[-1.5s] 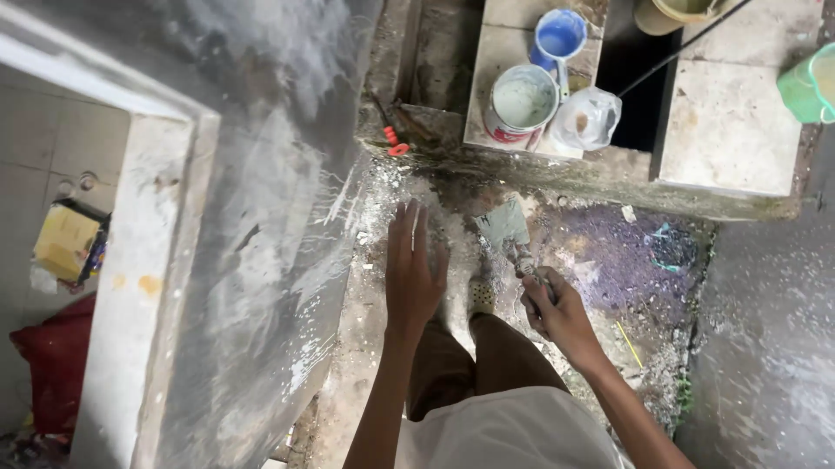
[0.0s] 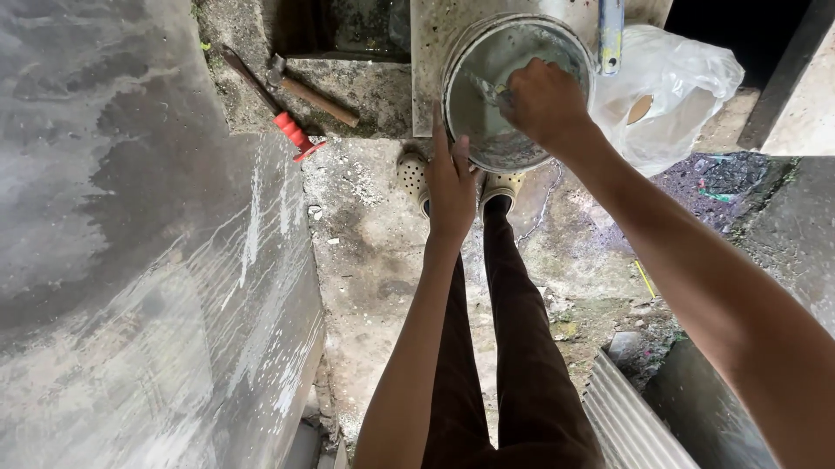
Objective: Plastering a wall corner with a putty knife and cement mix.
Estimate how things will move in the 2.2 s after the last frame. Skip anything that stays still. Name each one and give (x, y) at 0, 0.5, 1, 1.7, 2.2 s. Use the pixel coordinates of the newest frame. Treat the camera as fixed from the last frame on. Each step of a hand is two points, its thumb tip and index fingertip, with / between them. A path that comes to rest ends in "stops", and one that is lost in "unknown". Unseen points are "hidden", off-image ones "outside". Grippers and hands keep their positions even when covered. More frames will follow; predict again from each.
left hand: (466, 135)/(441, 98) (472, 133)/(446, 97) (469, 123)/(444, 84) (473, 123)/(449, 86) (471, 123)/(435, 76)
right hand: (503, 112)/(520, 95) (481, 100)/(506, 112) (514, 105)/(520, 120) (500, 113)/(511, 105) (503, 101)/(528, 108)

